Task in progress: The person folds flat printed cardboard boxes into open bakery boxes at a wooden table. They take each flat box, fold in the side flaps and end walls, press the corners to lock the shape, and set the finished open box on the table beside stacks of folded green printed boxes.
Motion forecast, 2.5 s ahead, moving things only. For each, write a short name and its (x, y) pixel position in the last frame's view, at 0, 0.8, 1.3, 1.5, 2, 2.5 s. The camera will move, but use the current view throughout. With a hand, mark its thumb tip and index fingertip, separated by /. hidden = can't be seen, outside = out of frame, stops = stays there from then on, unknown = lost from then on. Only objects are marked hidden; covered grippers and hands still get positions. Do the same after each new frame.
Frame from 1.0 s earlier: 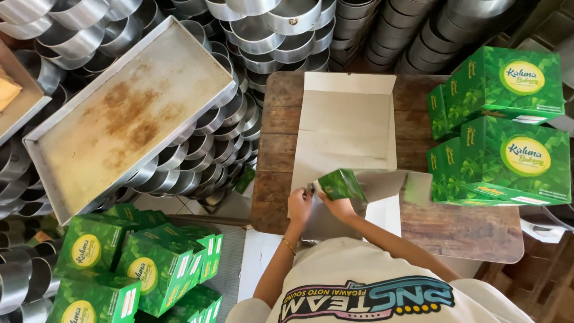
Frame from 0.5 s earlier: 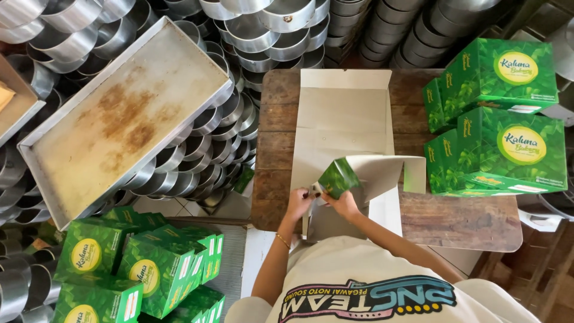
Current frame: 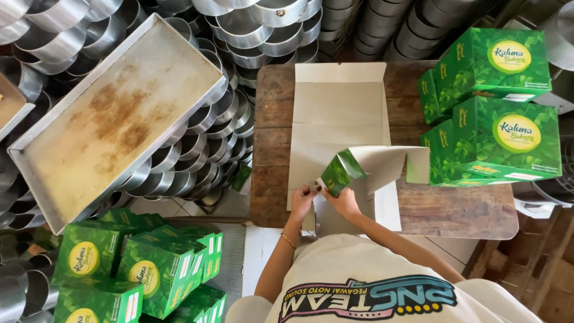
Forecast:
green printed cardboard box with white interior: (361, 182) (361, 188) (357, 188) (358, 191) (353, 191) (359, 200)
left hand: (319, 189)/(313, 197) (318, 189)/(312, 198) (319, 186)/(310, 194) (319, 188)/(310, 187) (318, 189)/(311, 183) (319, 188)/(315, 189)

